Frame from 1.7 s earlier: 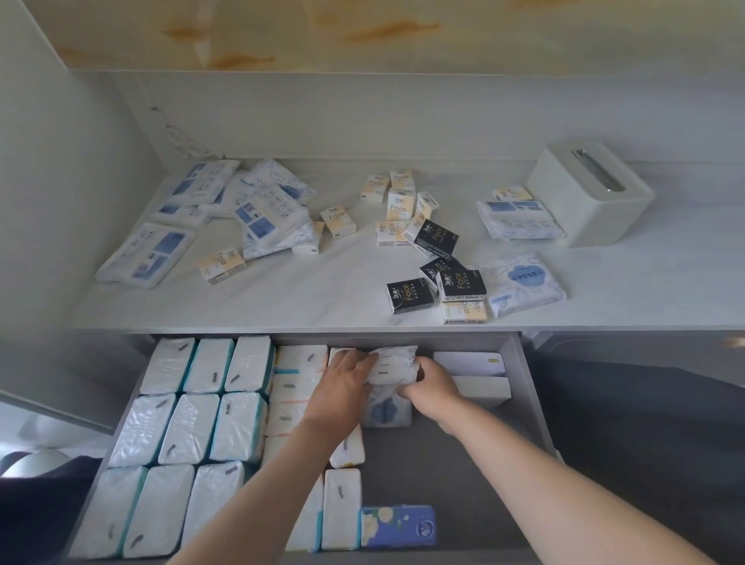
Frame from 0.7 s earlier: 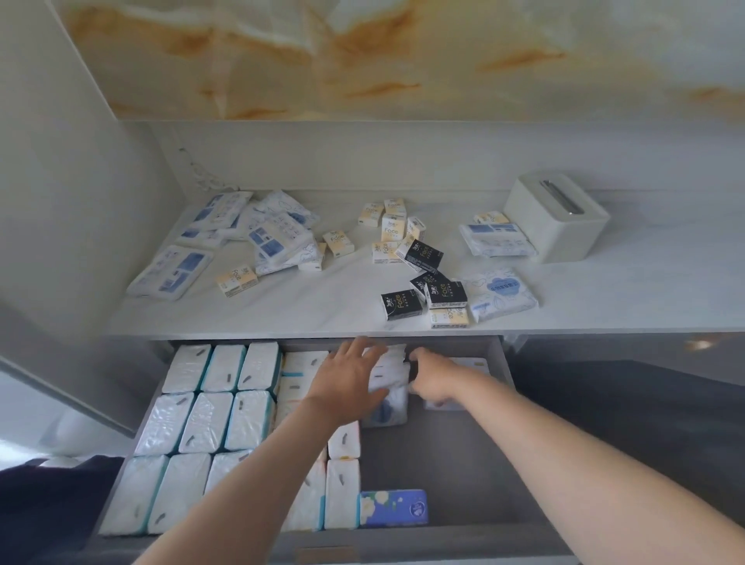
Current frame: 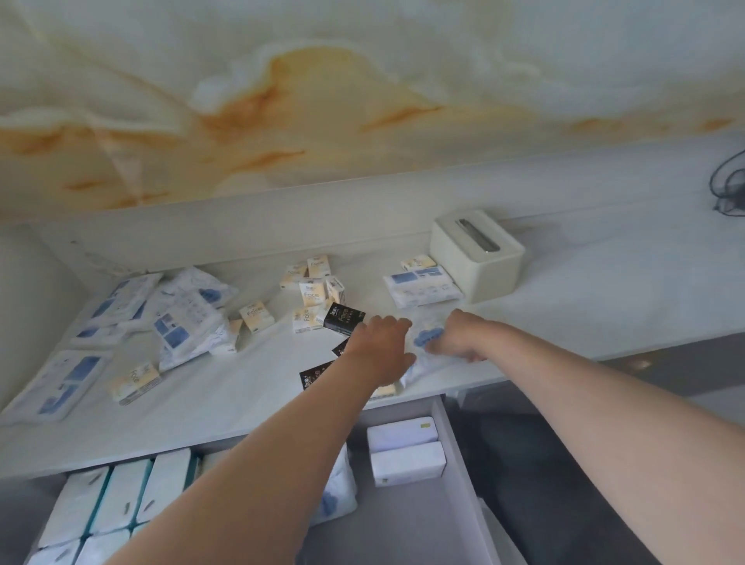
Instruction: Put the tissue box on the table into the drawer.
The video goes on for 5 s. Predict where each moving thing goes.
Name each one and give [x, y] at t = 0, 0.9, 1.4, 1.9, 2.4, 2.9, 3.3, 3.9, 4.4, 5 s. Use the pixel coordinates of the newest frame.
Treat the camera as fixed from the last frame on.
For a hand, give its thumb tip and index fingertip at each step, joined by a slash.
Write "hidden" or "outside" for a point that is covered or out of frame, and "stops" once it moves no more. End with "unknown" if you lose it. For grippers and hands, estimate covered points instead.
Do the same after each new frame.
white and blue soft tissue pack: [428, 346] [319, 291] [300, 288] [235, 356] [229, 476] [314, 496] [320, 480] [314, 485] stops
white and blue soft tissue pack: [421, 287] [421, 285] [389, 253] [273, 351] [256, 440] [324, 520] [325, 510] [325, 516] stops
white and blue soft tissue pack: [186, 324] [186, 324] [186, 324] [186, 324] [186, 324] [186, 324] [186, 324] [186, 324] [186, 324] [150, 305]
white and blue soft tissue pack: [193, 351] [193, 351] [193, 351] [193, 351] [193, 351] [193, 351] [193, 351] [193, 351] [193, 351] [146, 355]
left hand: [411, 351]/[407, 321] [311, 301]/[309, 295] [290, 300]/[285, 291] [230, 349]/[248, 354] [231, 468]/[230, 452] [292, 530]/[292, 471] [282, 516]/[297, 467] [263, 463]/[269, 434] [135, 378]/[133, 353] [130, 359]/[143, 346]
right hand: [427, 349]/[451, 344] [426, 320]/[395, 310] [402, 241]/[400, 217] [280, 328]/[274, 291] [274, 463]/[268, 425] [355, 510]/[343, 490] [344, 511]/[350, 457] [295, 466]/[292, 453] [196, 365]/[183, 342] [193, 323]/[156, 304]

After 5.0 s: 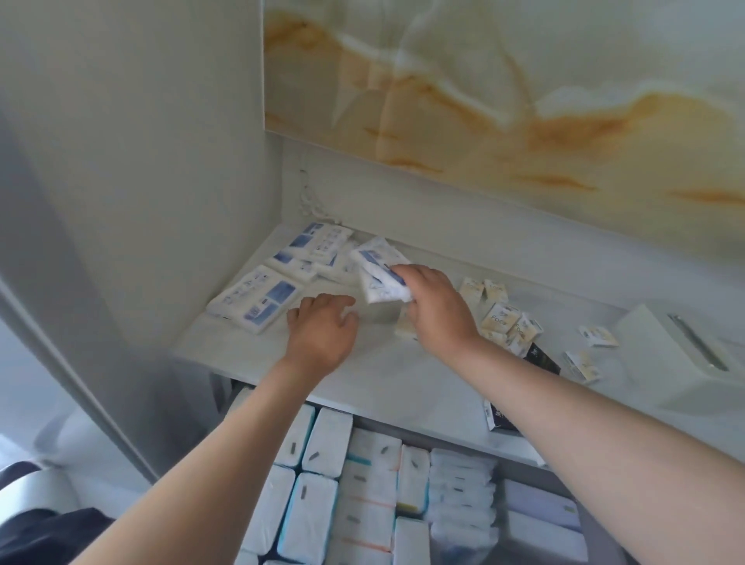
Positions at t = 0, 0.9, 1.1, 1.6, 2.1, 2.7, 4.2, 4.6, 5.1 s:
white and blue soft tissue pack: [382, 267] [503, 461] [491, 471] [485, 504] outside outside [461, 560] stops
white and blue soft tissue pack: [346, 308] [402, 423] [418, 417] [446, 502] outside [467, 549] [461, 536] stops
white and blue soft tissue pack: [256, 298] [256, 298] [256, 298] [256, 298] [256, 298] [256, 298] [256, 298] [274, 291] [295, 275]
white and blue soft tissue pack: [385, 262] [385, 262] [385, 262] [385, 262] [385, 262] [385, 262] [385, 262] [374, 261] [374, 300]
left hand: [351, 309]/[354, 300] [415, 431]/[407, 411] [441, 439]/[437, 427] [476, 522]/[449, 482] outside/[468, 549] outside/[450, 547] [278, 310]/[273, 279] [281, 315]/[265, 281] [262, 260]/[275, 231]
right hand: [419, 303]/[394, 270] [538, 443]/[526, 438] [528, 452]/[516, 454] [505, 465]/[506, 446] outside outside/[509, 550] [338, 311]/[331, 295] [365, 290]/[382, 266] [360, 311]/[405, 262]

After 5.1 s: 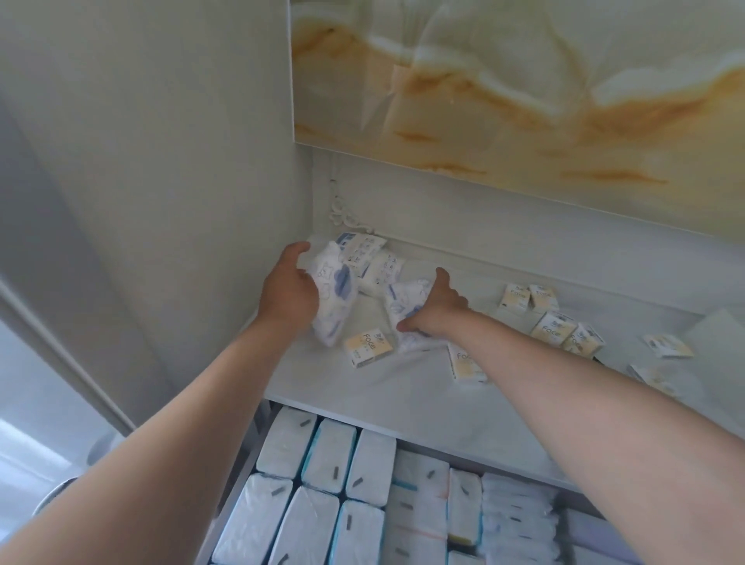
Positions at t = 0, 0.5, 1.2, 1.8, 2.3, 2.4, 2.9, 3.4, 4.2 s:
white and blue soft tissue pack: [332, 291] [396, 334] [544, 532] outside outside outside outside outside outside
white and blue soft tissue pack: [412, 312] [470, 310] [567, 528] outside outside outside outside stops
left hand: [298, 277]/[309, 247] [379, 326]/[367, 298] [561, 511]/[551, 487] outside outside outside outside [442, 435]/[447, 407] [336, 300]/[326, 258]
right hand: [399, 325]/[443, 271] [478, 294]/[477, 290] [570, 493]/[583, 451] outside outside outside outside [478, 445]/[457, 436] [353, 293]/[351, 255]

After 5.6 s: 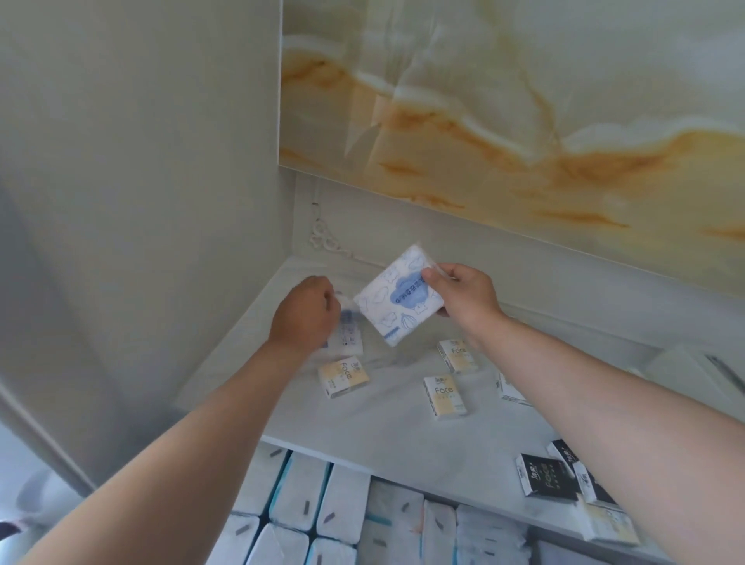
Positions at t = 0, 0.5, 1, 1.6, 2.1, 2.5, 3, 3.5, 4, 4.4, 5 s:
white and blue soft tissue pack: [342, 308] [394, 351] outside outside outside outside outside outside outside stops
white and blue soft tissue pack: [402, 295] [464, 363] outside outside outside outside outside outside outside stops
left hand: [327, 294]/[329, 299] [389, 274]/[378, 303] [599, 561]/[547, 517] outside outside outside outside outside outside [346, 400]/[344, 378] [321, 359]/[327, 322]
right hand: [425, 270]/[425, 271] [479, 307]/[473, 310] [569, 509]/[580, 487] outside outside outside outside outside outside [397, 414]/[386, 394] [369, 352]/[357, 317]

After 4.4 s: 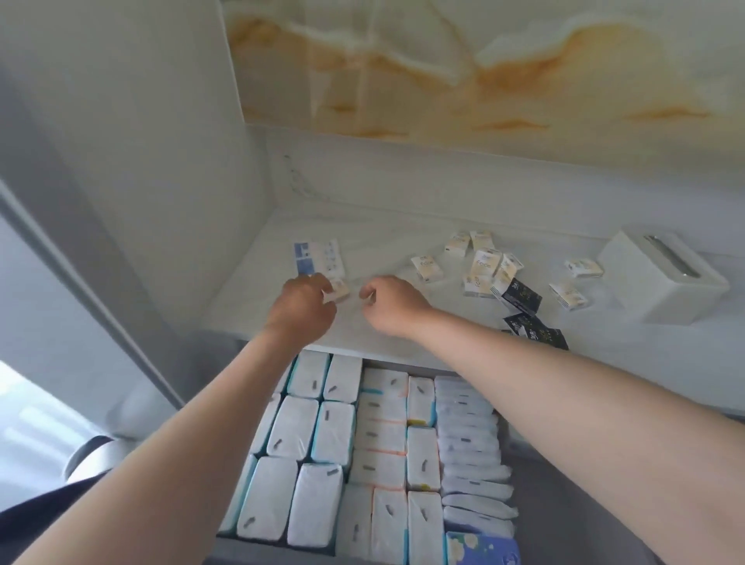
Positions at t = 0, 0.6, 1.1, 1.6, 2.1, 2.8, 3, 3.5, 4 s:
white and blue soft tissue pack: [318, 259] [327, 256] [402, 265] [492, 423] [508, 483] [478, 487] [488, 501] [484, 507] [486, 507]
left hand: [329, 304]/[327, 290] [307, 279]/[310, 252] [387, 264]/[385, 269] [461, 436]/[470, 404] [466, 482]/[461, 461] [494, 512]/[483, 446] [466, 511]/[484, 454] [481, 515]/[483, 457] [490, 362]/[496, 350]
right hand: [368, 306]/[361, 296] [346, 270]/[334, 246] [407, 259]/[409, 259] [506, 417]/[516, 407] [533, 463]/[538, 453] [503, 522]/[489, 522] [519, 466]/[506, 471] [498, 506]/[484, 453] [559, 368]/[553, 342]

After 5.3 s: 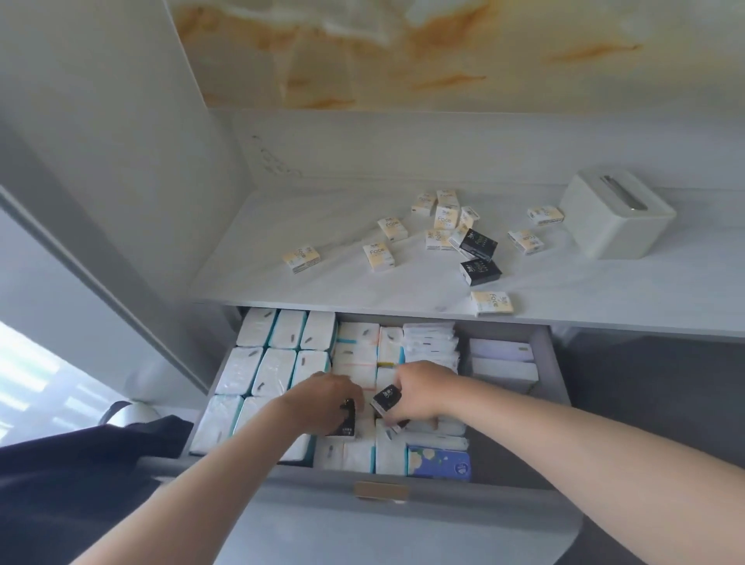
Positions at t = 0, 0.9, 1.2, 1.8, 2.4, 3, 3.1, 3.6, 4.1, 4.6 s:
black pocket tissue pack: [343, 419] [327, 445] stops
black pocket tissue pack: [390, 404] [359, 448] stops
black pocket tissue pack: [480, 271] [480, 271] [480, 271] [476, 273] [426, 274] [350, 340] [345, 358] [339, 395] [344, 400] [345, 403]
black pocket tissue pack: [477, 245] [477, 245] [477, 245] [479, 246] [455, 267] [402, 323] [384, 351] [365, 390] [363, 406] [367, 403]
left hand: [337, 408]/[363, 405] [382, 343]/[388, 339] [449, 282]/[457, 275] [462, 281]/[462, 265] [426, 285]/[417, 256] [351, 357]/[354, 320] [340, 374]/[348, 340] [346, 400]/[353, 389] [344, 404]/[356, 378] [403, 297]/[409, 281]
right hand: [383, 423]/[400, 400] [421, 331]/[410, 328] [476, 301]/[490, 281] [491, 259]/[494, 232] [461, 285]/[458, 271] [400, 342]/[392, 308] [381, 373]/[374, 337] [381, 404]/[371, 371] [377, 407]/[355, 389] [486, 299]/[463, 288]

